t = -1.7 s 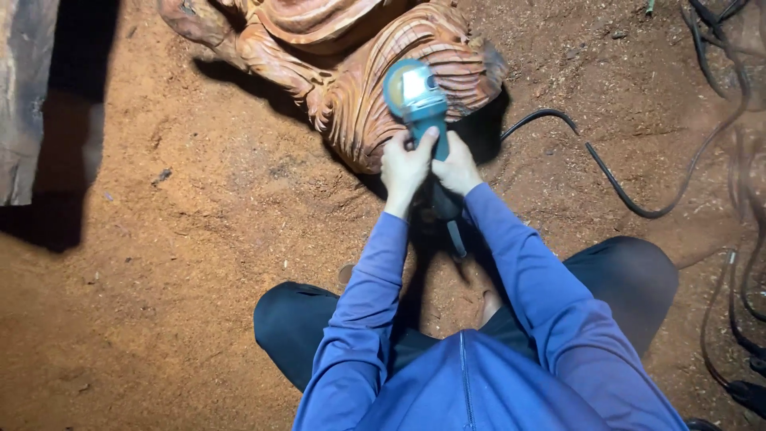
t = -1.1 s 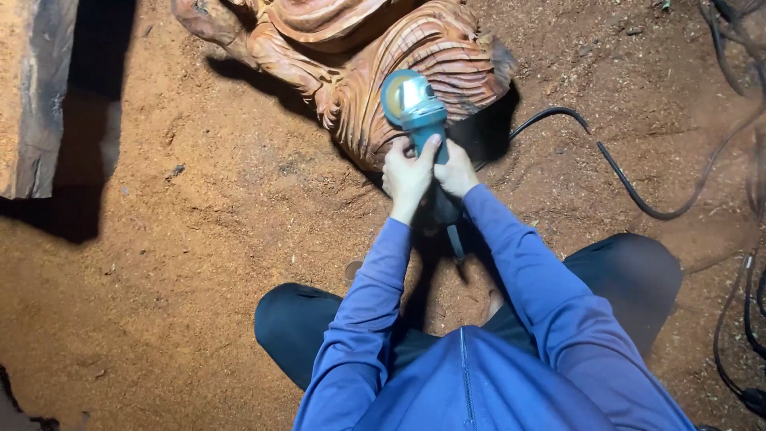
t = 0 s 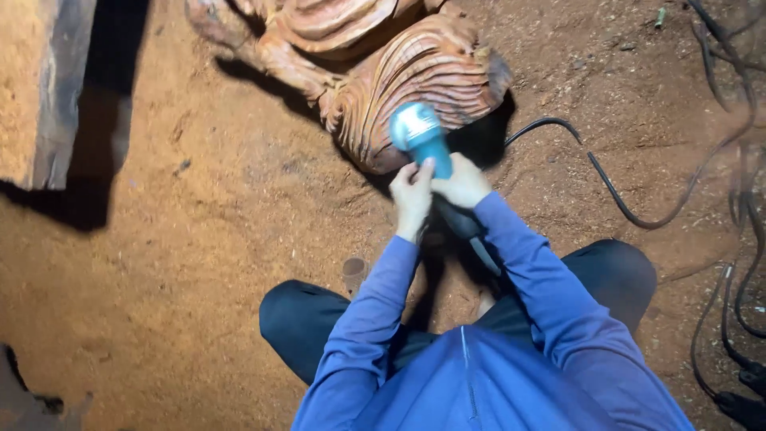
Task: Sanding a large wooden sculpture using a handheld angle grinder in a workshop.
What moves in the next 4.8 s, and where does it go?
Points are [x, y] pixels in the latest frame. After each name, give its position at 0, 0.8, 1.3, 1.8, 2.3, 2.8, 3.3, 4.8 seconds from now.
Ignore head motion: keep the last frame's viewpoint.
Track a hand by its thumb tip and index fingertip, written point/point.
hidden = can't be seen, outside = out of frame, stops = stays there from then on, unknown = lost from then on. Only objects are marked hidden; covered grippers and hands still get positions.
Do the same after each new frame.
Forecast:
teal corded angle grinder: [430, 156] [457, 177] [455, 186] [468, 143] [458, 138] [445, 135] [443, 123] [447, 113]
left hand: [430, 161]/[424, 163] [458, 176]/[445, 178] [458, 186]/[451, 191] [474, 146]/[470, 146] [466, 143]/[460, 143] [453, 139]/[444, 138] [449, 129]/[440, 129] [453, 112]/[445, 117]
right hand: [428, 186]/[441, 169] [440, 192]/[446, 189] [448, 219]/[465, 198] [462, 174]/[484, 151] [451, 165]/[472, 145] [441, 161]/[458, 136] [437, 151]/[456, 126] [437, 135]/[453, 113]

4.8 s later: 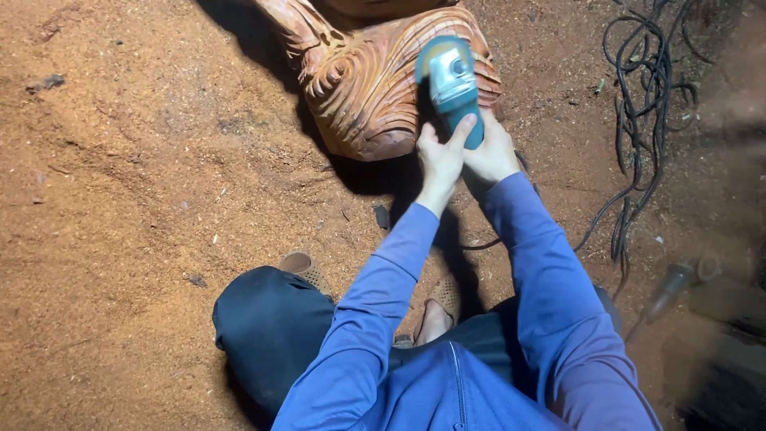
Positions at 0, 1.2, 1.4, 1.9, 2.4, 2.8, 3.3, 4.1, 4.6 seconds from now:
teal corded angle grinder: [461, 116] [477, 145] [465, 143] [464, 147] [465, 150] [491, 171] [465, 165] [461, 158] [487, 175]
left hand: [473, 117]/[450, 120] [486, 148]/[474, 145] [474, 148]/[457, 149] [472, 150]/[459, 151] [476, 153]/[458, 154] [505, 179]/[491, 168] [479, 171]/[464, 166] [474, 163]/[458, 156] [501, 183]/[489, 169]
right hand: [450, 136]/[465, 118] [464, 166]/[486, 155] [456, 160]/[471, 148] [456, 169]/[476, 156] [458, 170]/[476, 159] [477, 197]/[503, 181] [454, 192]/[476, 166] [450, 180]/[473, 161] [471, 195]/[498, 181]

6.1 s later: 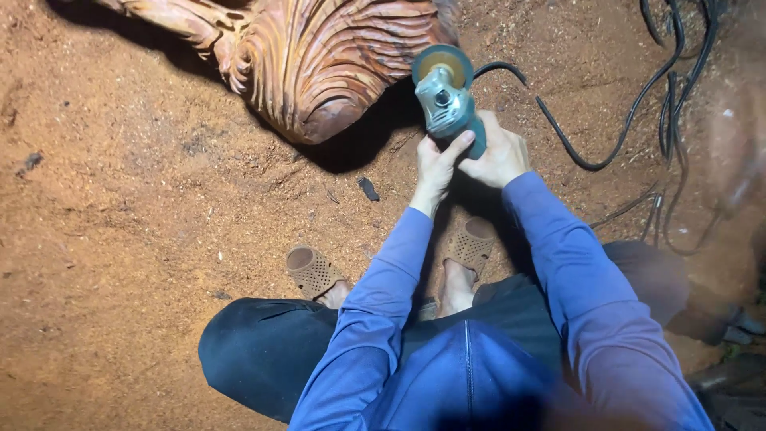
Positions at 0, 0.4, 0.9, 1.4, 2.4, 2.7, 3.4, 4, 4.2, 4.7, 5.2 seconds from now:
teal corded angle grinder: [460, 129] [447, 130] [454, 129] [440, 124] [432, 123] [430, 120] [470, 114] [434, 117] [429, 112] [443, 121] [374, 152]
left hand: [472, 132]/[462, 123] [453, 133]/[447, 126] [464, 137]/[457, 121] [451, 129]/[445, 117] [446, 128]/[438, 119] [442, 125]/[436, 118] [486, 120]/[469, 111] [448, 119]/[441, 116] [443, 115]/[435, 111] [458, 127]/[441, 122] [378, 153]/[371, 158]
right hand: [465, 155]/[474, 122] [454, 158]/[462, 124] [456, 153]/[470, 126] [441, 154]/[458, 124] [433, 156]/[449, 123] [429, 150]/[448, 118] [466, 145]/[481, 113] [441, 147]/[452, 117] [433, 144]/[445, 112] [432, 150]/[457, 118] [376, 186]/[384, 158]

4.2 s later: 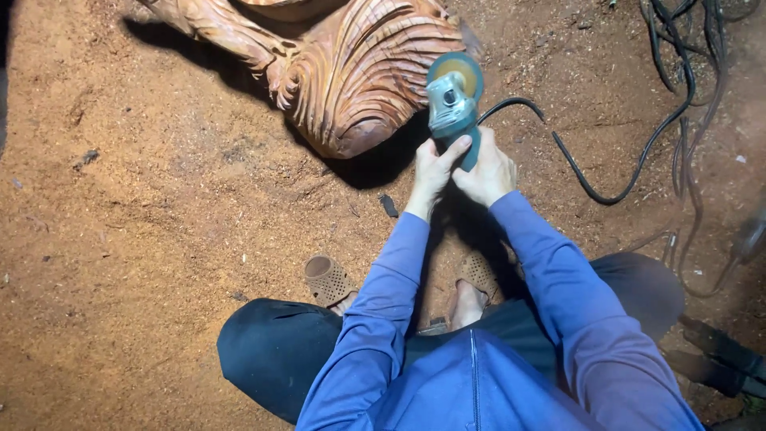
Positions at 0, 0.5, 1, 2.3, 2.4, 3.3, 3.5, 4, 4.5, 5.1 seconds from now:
teal corded angle grinder: [458, 135] [471, 144] [403, 168] [435, 185] [428, 189] [428, 181] [416, 174] [426, 171] [425, 176] [365, 175]
left hand: [472, 138]/[464, 135] [484, 150]/[468, 145] [407, 169]/[400, 173] [441, 187]/[420, 184] [434, 191]/[413, 191] [435, 182]/[415, 181] [421, 178]/[404, 177] [430, 170]/[410, 169] [430, 180]/[411, 178] [379, 178]/[361, 182]
right hand: [460, 164]/[473, 136] [459, 170]/[484, 142] [402, 200]/[412, 175] [419, 197]/[423, 194] [418, 203]/[423, 198] [409, 197]/[414, 191] [401, 194]/[407, 187] [405, 200]/[411, 190] [402, 206]/[407, 193] [360, 207]/[367, 192]

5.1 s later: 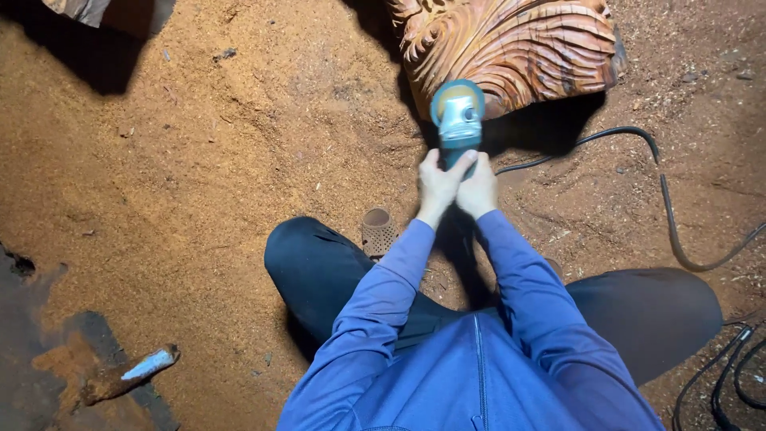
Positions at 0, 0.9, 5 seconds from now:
teal corded angle grinder: [461, 148] [455, 114] [451, 136]
left hand: [474, 155]/[454, 154] [467, 110]/[456, 119] [475, 144]/[471, 142]
right hand: [445, 176]/[455, 166] [445, 145]/[463, 130] unknown

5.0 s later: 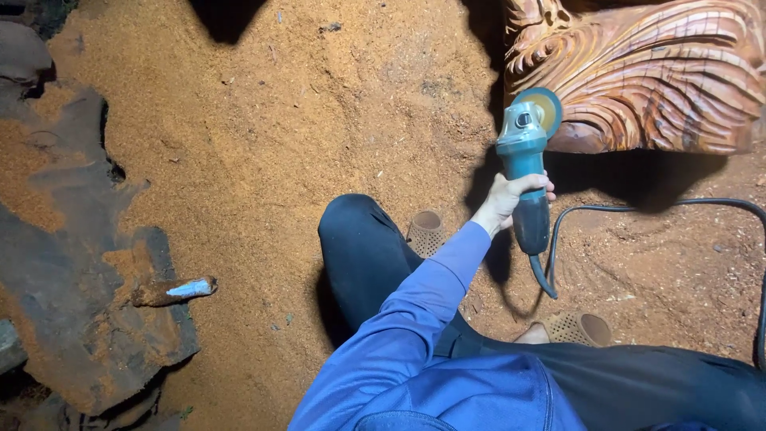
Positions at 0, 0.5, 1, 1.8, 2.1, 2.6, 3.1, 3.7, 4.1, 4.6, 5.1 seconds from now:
teal corded angle grinder: [524, 164] [517, 172] [514, 170] [536, 159] [532, 135] [536, 125] [549, 108] [495, 149] [505, 149] [502, 156] [518, 171]
left hand: [547, 179]/[544, 176] [543, 181]/[539, 178] [541, 180]/[536, 178] [568, 160]/[552, 174] [548, 133]/[544, 153] [548, 127]/[549, 146] [554, 108]/[567, 133] [513, 152]/[524, 160] [525, 158]/[529, 166] [518, 165]/[524, 171] [538, 176]/[527, 180]

